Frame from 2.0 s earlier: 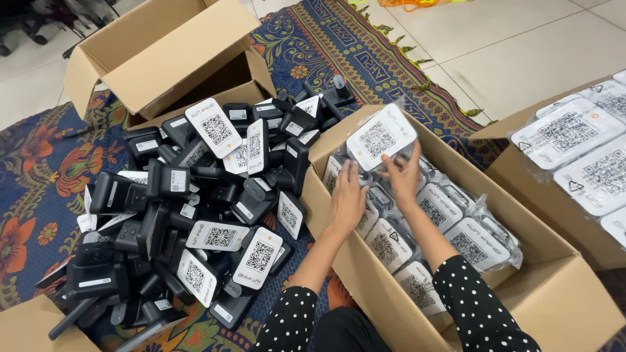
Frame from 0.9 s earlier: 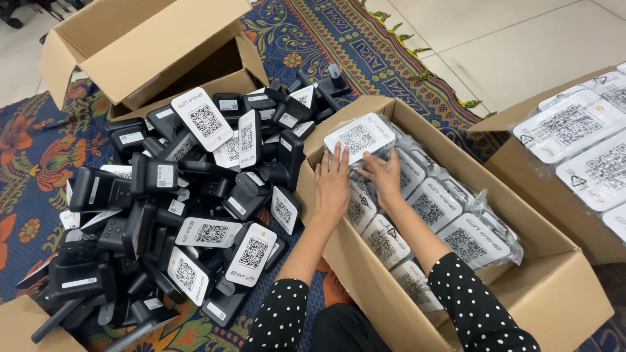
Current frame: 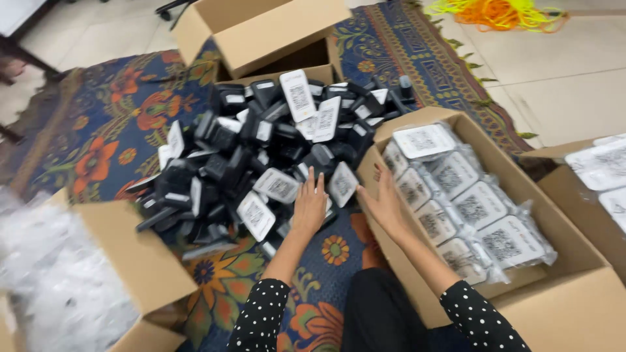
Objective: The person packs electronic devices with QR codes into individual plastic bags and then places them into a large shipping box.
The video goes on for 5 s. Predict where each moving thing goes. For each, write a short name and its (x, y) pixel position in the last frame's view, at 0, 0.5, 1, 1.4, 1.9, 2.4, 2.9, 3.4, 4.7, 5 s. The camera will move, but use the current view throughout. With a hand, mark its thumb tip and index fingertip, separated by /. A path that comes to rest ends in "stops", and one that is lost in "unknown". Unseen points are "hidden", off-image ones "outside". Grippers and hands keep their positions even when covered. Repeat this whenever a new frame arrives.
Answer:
clear plastic bag: hidden hidden hidden (99, 300) (71, 273) (247, 266) (237, 270) (241, 274) (239, 298) (240, 304)
left hand: (326, 196)/(320, 173) (139, 308)/(119, 300) (138, 308)/(114, 301) (135, 303)/(118, 298) (117, 327)/(111, 310) (206, 315)/(207, 299) (179, 313)/(185, 303) (181, 325)/(187, 315) (191, 292)/(211, 289) (200, 296)/(208, 288)
right hand: (360, 185)/(384, 161) (164, 322)/(158, 295) outside/(133, 351) outside (134, 330)/(138, 318) (268, 245)/(285, 229) (286, 234)/(290, 233) (286, 242)/(293, 249) (254, 333)/(228, 289) (262, 325)/(230, 292)

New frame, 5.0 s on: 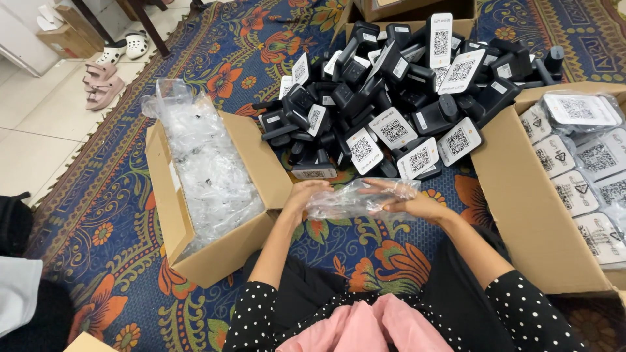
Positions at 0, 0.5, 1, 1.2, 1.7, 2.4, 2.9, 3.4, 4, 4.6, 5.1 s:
black device with white QR code face: (418, 159) (418, 159) (418, 159) (418, 159) (418, 159) (418, 159) (419, 152) (422, 150) (374, 200) (401, 196) (392, 182)
clear plastic bag: (362, 198) (363, 196) (362, 195) (358, 199) (347, 202) (348, 201) (330, 200) (326, 194) (336, 179) (347, 177) (363, 175)
left hand: (325, 184)/(328, 184) (320, 178)/(326, 191) (320, 179)/(326, 195) (323, 187)/(328, 191) (290, 164)/(287, 167) (325, 162)/(317, 155) (382, 218)/(381, 195) (354, 210)/(359, 195) (338, 194)/(342, 169) (332, 182)/(341, 164) (359, 173)/(369, 150)
right hand: (386, 212)/(363, 180) (387, 206)/(368, 175) (386, 206)/(368, 176) (383, 208)/(366, 177) (378, 213)/(363, 181) (374, 206)/(370, 205) (404, 162)/(409, 151) (404, 172)/(416, 153) (386, 206)/(392, 192) (418, 198)/(412, 197) (412, 180)/(401, 175)

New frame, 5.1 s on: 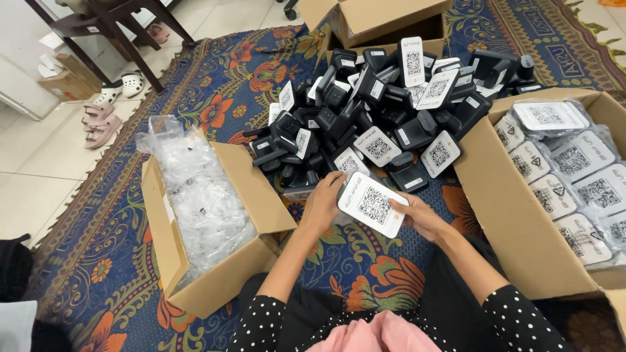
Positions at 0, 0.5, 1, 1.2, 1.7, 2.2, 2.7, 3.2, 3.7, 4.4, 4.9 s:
black device with white QR code face: (373, 204) (352, 184) (326, 173) (309, 178) (303, 205) (329, 208) (340, 229) (348, 237) (353, 233) (504, 127) (548, 148)
clear plastic bag: (342, 200) (323, 169) (324, 175) (315, 180) (316, 203) (333, 206) (342, 225) (350, 235) (354, 232) (502, 128) (545, 149)
left hand: (338, 199)/(346, 176) (365, 218)/(381, 191) (366, 215)/(387, 190) (351, 172)/(346, 152) (333, 170)/(331, 177) (299, 187)/(304, 191) (327, 201)/(326, 207) (338, 216)/(332, 211) (352, 224)/(342, 213) (482, 130)/(486, 128) (536, 148)/(511, 137)
right hand: (391, 201)/(381, 196) (376, 194)/(369, 190) (356, 192)/(351, 181) (354, 180)/(341, 179) (336, 185)/(325, 188) (335, 216)/(350, 176) (335, 219)/(335, 203) (342, 209)/(342, 199) (357, 197)/(352, 207) (519, 127)/(517, 123) (571, 148)/(577, 149)

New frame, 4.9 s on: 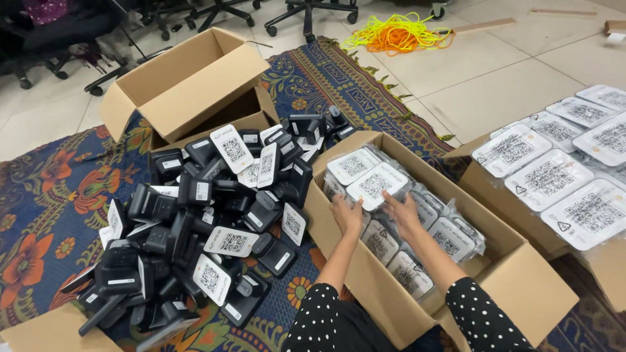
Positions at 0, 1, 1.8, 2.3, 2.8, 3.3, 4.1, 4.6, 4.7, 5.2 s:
black device with white QR code face: (378, 186) (364, 188) stops
clear plastic bag: (378, 186) (364, 188) stops
clear plastic bag: hidden hidden hidden outside outside (114, 318) (122, 317) (136, 336) (132, 339) (122, 345)
left hand: (364, 199)/(344, 194) (254, 252)/(240, 241) outside outside outside (81, 322)/(94, 333) (101, 331)/(97, 335) (66, 341)/(92, 334) (60, 350)/(83, 341) outside
right hand: (384, 194)/(390, 190) (287, 223)/(295, 208) outside outside outside (171, 299)/(182, 274) (143, 279)/(145, 280) (137, 287)/(140, 282) (142, 287)/(143, 280) (142, 311)/(145, 314)

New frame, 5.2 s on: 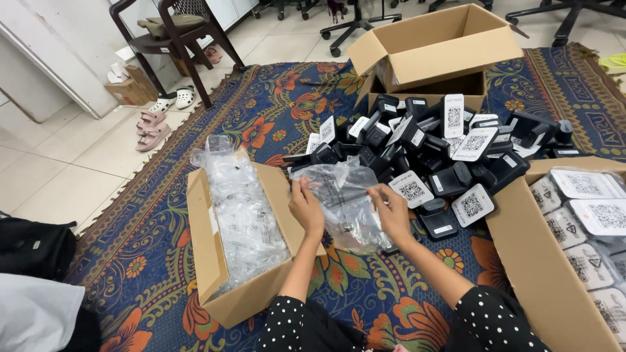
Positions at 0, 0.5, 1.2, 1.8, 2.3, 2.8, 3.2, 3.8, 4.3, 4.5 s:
black device with white QR code face: (382, 204) (382, 204) (382, 204) (384, 198) (387, 196) (391, 163) (373, 191) (360, 199) (358, 194) (363, 201)
clear plastic bag: (347, 203) (367, 186) (370, 216) (362, 208) (360, 216) (353, 209) (352, 213) (325, 194) (360, 198) (365, 203)
left hand: (304, 179)/(307, 181) (369, 227)/(359, 209) (355, 222)/(358, 214) (352, 219)/(358, 216) (346, 217)/(345, 198) (342, 205)/(339, 183) (334, 199)/(339, 172) (372, 216)/(383, 185) (406, 225)/(419, 189) (409, 232)/(424, 199)
right hand: (371, 189)/(368, 193) (392, 186)/(388, 193) (401, 210)/(397, 215) (390, 214)/(399, 189) (393, 198)/(397, 202) (409, 178)/(398, 173) (388, 203)/(383, 194) (379, 212)/(377, 197) stops

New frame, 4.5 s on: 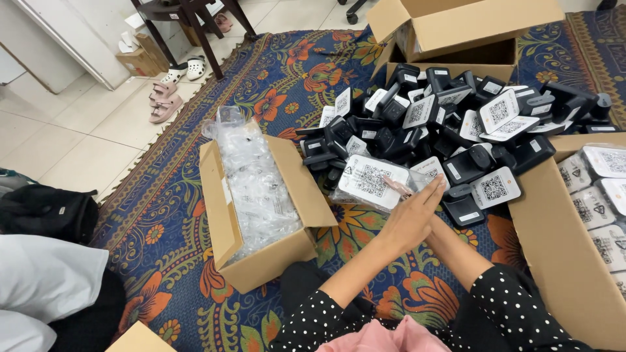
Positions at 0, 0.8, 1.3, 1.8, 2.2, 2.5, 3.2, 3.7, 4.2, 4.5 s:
black device with white QR code face: (373, 182) (367, 203) (356, 202) (375, 210) (374, 221) (378, 221) (386, 223) (391, 218) (402, 191) (475, 189)
clear plastic bag: (375, 184) (383, 201) (367, 189) (375, 197) (373, 207) (377, 208) (382, 217) (393, 209) (403, 192) (475, 189)
left hand: (421, 217)/(441, 182) (381, 190)/(368, 170) (358, 176)/(363, 181) (366, 175)/(369, 177) (371, 186)/(374, 193) (368, 185)/(374, 192) (379, 193)/(383, 197) (393, 212)/(385, 175) (403, 172)/(395, 160) (478, 165)/(464, 155)
right hand: (390, 192)/(384, 177) (389, 178)/(373, 187) (412, 152)/(402, 153) (384, 176)/(379, 164) (378, 192)/(388, 167) (377, 190)/(396, 173) (388, 196)/(389, 188) (403, 171)/(404, 177) (429, 175)/(418, 169) (497, 179)/(489, 175)

